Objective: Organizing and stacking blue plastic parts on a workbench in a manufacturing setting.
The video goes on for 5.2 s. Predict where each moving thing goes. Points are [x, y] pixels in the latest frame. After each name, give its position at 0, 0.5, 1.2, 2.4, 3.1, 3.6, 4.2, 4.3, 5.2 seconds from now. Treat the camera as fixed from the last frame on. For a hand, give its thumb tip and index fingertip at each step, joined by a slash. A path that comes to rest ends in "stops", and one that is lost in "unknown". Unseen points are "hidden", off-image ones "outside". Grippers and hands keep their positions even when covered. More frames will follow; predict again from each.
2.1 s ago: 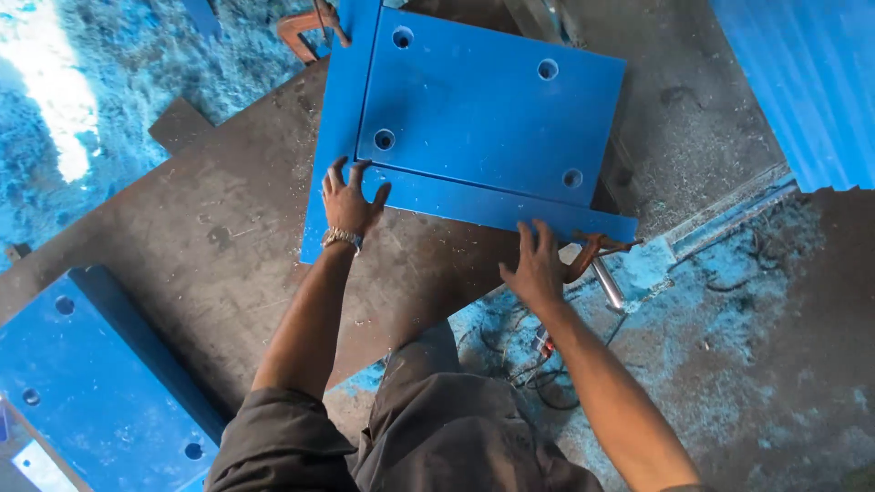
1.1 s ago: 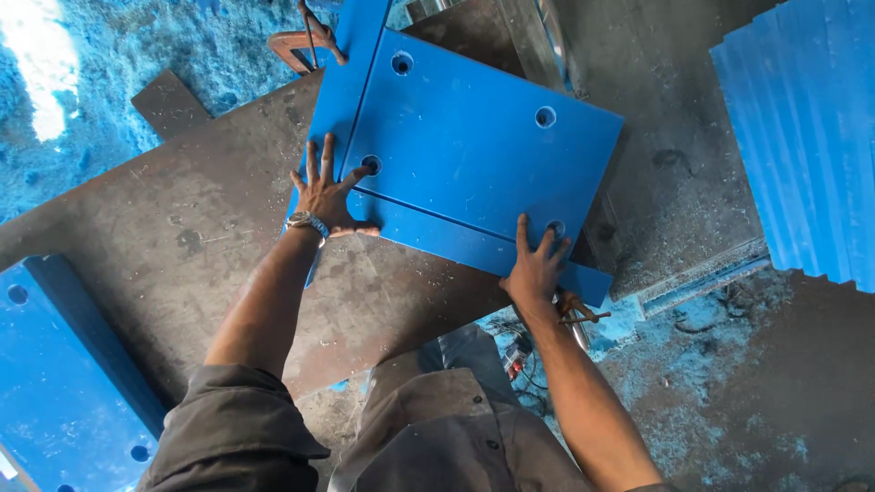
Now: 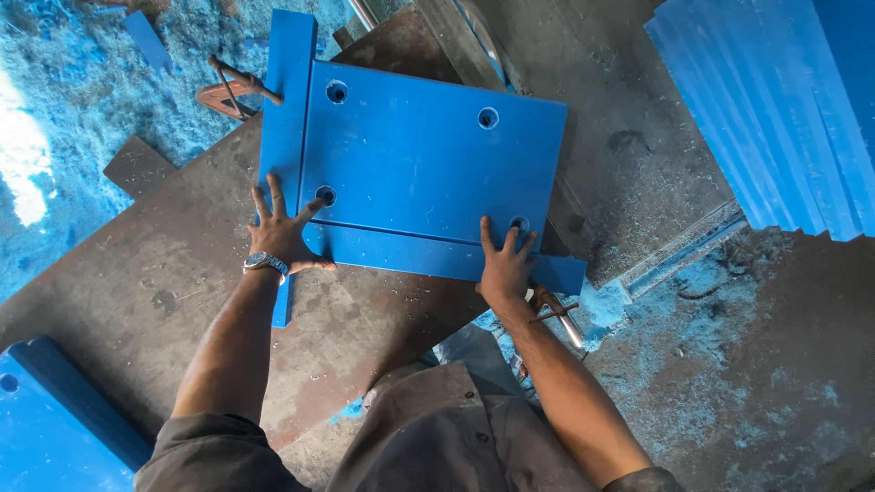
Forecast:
rusty metal sliding table: [205, 307] [203, 302] [205, 302] [202, 301] [201, 299] [193, 299] [193, 302] [192, 301] [186, 296]
blue T-shaped guide with clamps: [349, 246] [349, 244] [350, 244] [348, 245] [347, 243] [345, 240] [350, 239] [350, 239] [375, 251]
right hand: [475, 285]/[485, 217] [475, 282]/[483, 217] [474, 282]/[483, 218] [476, 280]/[483, 218] [476, 280]/[483, 217] [472, 277]/[481, 212] [476, 263]/[480, 212] [477, 265]/[479, 212] [471, 241]/[474, 204]

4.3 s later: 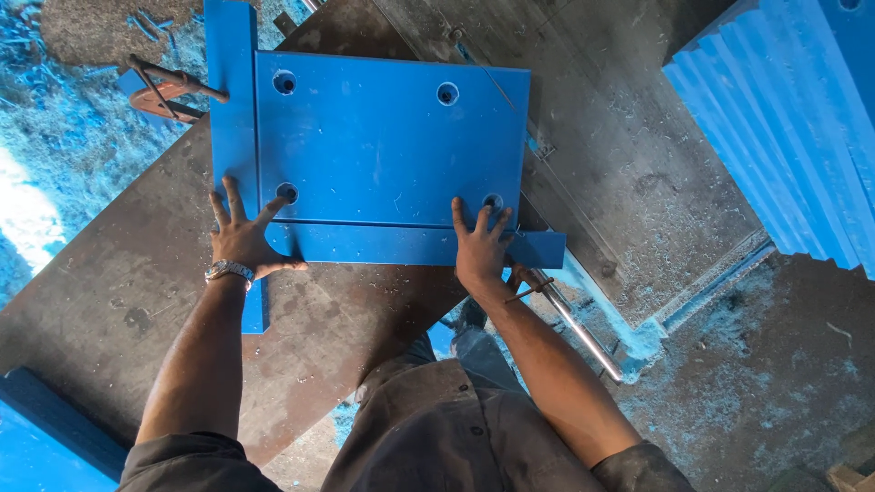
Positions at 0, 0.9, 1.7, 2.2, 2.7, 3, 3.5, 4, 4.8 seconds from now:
blue plastic plate with four holes: [390, 142] [380, 132] hidden hidden hidden hidden hidden hidden [394, 94]
red plug with black cable: hidden hidden [593, 406] [593, 406] [593, 406] [606, 408] [634, 432] [636, 441] outside
rusty metal sliding table: [175, 321] [163, 315] [215, 305] stops
blue T-shaped guide with clamps: [319, 242] [302, 219] [305, 97] stops
left hand: [304, 278]/[285, 198] [309, 277]/[292, 204] [474, 381]/[461, 366] outside/[626, 487] [643, 464]/[635, 455] [662, 467]/[658, 457] [652, 464]/[648, 457] [646, 465]/[639, 457] outside/[581, 483]
right hand: [459, 254]/[455, 200] [451, 231]/[449, 192] outside outside [607, 420]/[615, 418] [597, 404]/[603, 402] [603, 418]/[609, 418] [590, 436]/[598, 427] outside

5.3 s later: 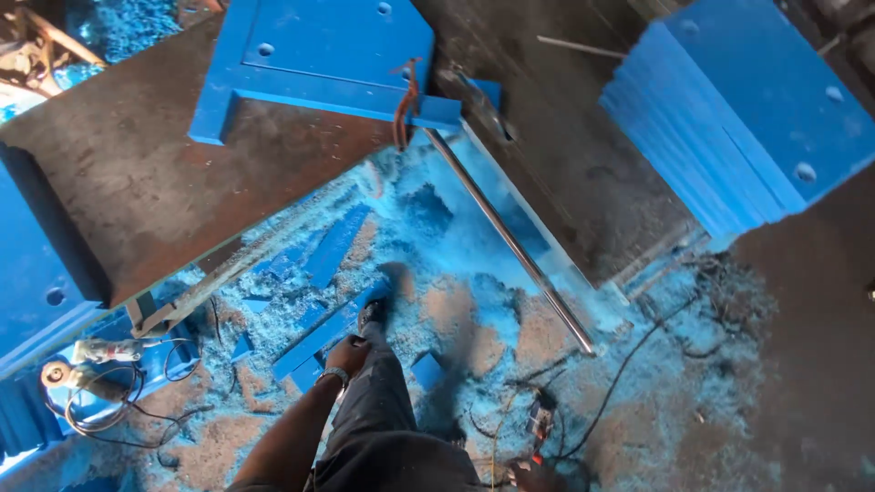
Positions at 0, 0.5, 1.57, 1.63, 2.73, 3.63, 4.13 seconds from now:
blue plastic plate with four holes: [339, 30] [339, 30] [352, 59] [352, 57] outside [39, 300] [37, 278]
left hand: [372, 341]/[364, 341] [316, 239]/[314, 247] [289, 101]/[293, 117] [291, 99]/[295, 115] [52, 44]/[86, 75] [36, 382]/[78, 387] [28, 346]/[48, 381]
right hand: [509, 459]/[498, 463] [423, 217]/[432, 210] [396, 22]/[405, 7] [397, 23]/[406, 8] unknown

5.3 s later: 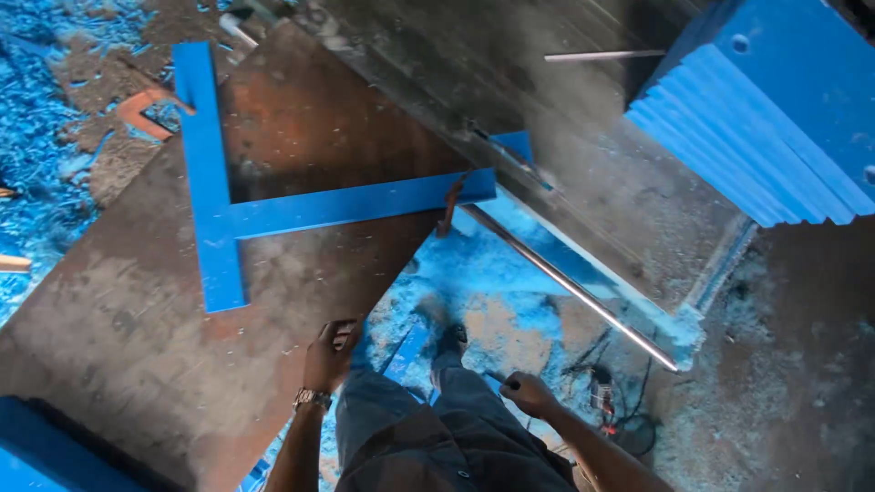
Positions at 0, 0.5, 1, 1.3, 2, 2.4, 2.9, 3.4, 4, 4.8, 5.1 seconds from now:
blue plastic plate with four holes: [813, 89] [813, 89] [813, 89] [813, 89] [813, 89] [806, 74] [790, 125] [754, 147] [764, 132] [652, 13] [628, 8]
triangular blue plastic offcut: [515, 145] [515, 145] [519, 148] [553, 194] hidden hidden hidden hidden hidden hidden hidden
rusty metal sliding table: [171, 314] [171, 314] [171, 314] [171, 314] [171, 314] [171, 314] [171, 314] [171, 314] [182, 356] [194, 350] [199, 351]
blue T-shaped guide with clamps: [280, 215] [280, 215] [280, 215] [280, 215] [280, 215] [280, 215] [280, 215] [280, 215] [283, 231] [284, 233] [293, 225]
left hand: [355, 329]/[350, 323] [449, 309]/[443, 307] [462, 276]/[456, 280] [456, 271]/[452, 276] [521, 279]/[513, 278] [536, 277]/[530, 276] [538, 290]/[528, 292] [378, 302]/[385, 301] [344, 325]/[346, 311] [357, 318]/[367, 317] [386, 292]/[383, 318]
right hand: [499, 390]/[507, 388] [556, 237]/[556, 235] [530, 143]/[521, 131] [555, 189]/[569, 186] [597, 269]/[590, 251] [832, 193]/outside [855, 227]/[868, 230] [792, 211]/[770, 201] [813, 220]/[771, 217] [698, 117]/[659, 90] [678, 103]/[649, 96]

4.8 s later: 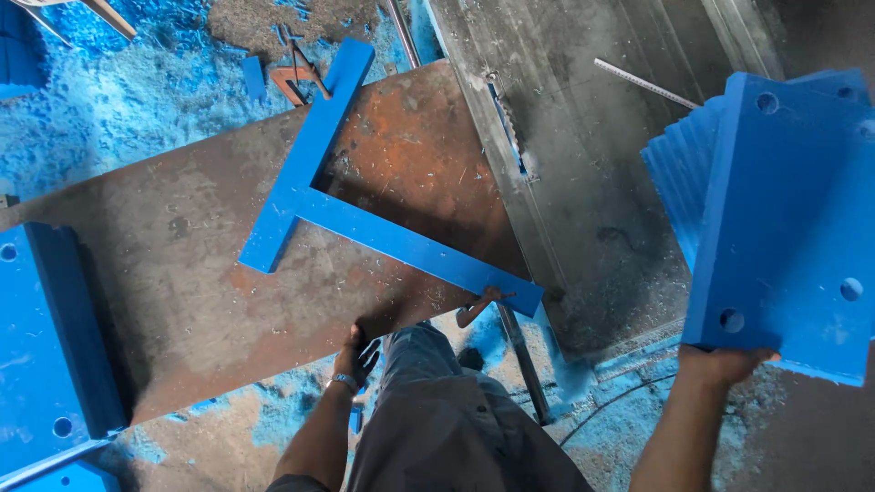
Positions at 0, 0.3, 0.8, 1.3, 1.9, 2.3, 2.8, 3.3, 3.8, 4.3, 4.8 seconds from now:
blue plastic plate with four holes: [800, 225] [776, 209] [715, 285] [540, 227] [457, 184] [466, 185] [455, 177] [470, 184] [492, 202] [469, 185] [452, 178]
left hand: [353, 326]/[363, 329] [386, 324]/[371, 343] [615, 150]/[612, 161] [422, 191]/[418, 188] [355, 168]/[342, 170] [383, 185]/[367, 163] [378, 191]/[366, 166] [379, 185]/[369, 170] [419, 65]/[412, 54] [371, 193]/[363, 180] [354, 189]/[345, 184]
right hand: [786, 359]/[760, 305] [770, 334]/[746, 305] [730, 380]/[747, 386] [613, 279]/[619, 280] [536, 198]/[539, 227] [542, 202]/[545, 237] [508, 230]/[539, 230] [521, 241]/[547, 238] [529, 248]/[552, 250] [521, 246]/[545, 241] [504, 244]/[525, 243]

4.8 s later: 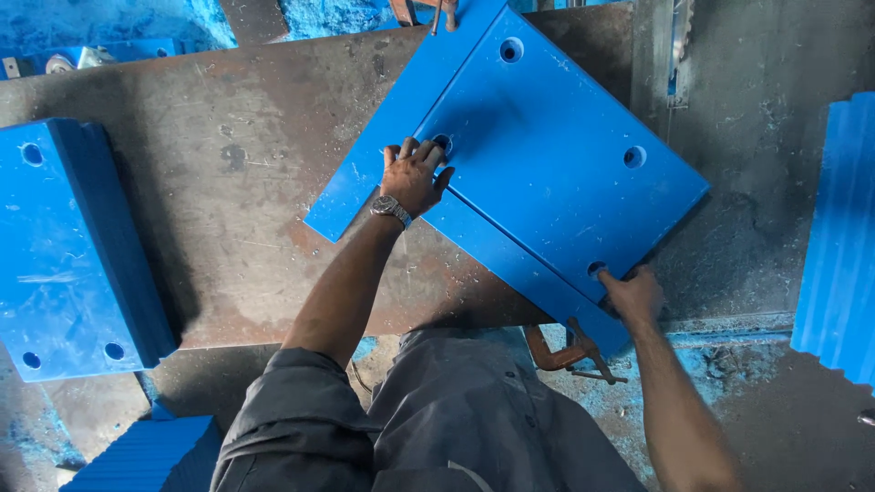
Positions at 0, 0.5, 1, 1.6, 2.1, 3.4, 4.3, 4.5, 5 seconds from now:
blue plastic plate with four holes: [558, 157] [555, 161] [555, 164] [551, 162] [549, 163] [559, 155] [561, 159] [572, 158] [621, 393]
rusty metal sliding table: [267, 198] [267, 198] [267, 198] [267, 198] [267, 198] [285, 197] [288, 179] [300, 189] [439, 489]
blue T-shaped guide with clamps: [437, 219] [437, 219] [437, 219] [437, 219] [437, 219] [440, 200] [432, 193] [441, 193] [527, 425]
left hand: [450, 172]/[439, 160] [451, 172]/[447, 155] [443, 178]/[441, 155] [424, 216]/[452, 157] [425, 217]/[449, 157] [441, 148]/[398, 82] [435, 147]/[398, 76] [435, 146]/[399, 81] outside
right hand: [600, 273]/[621, 274] [599, 274]/[625, 272] [599, 273]/[615, 281] [586, 322]/[598, 272] [569, 314]/[595, 270] [565, 323]/[595, 269] [573, 323]/[598, 272] [580, 321]/[618, 282] outside

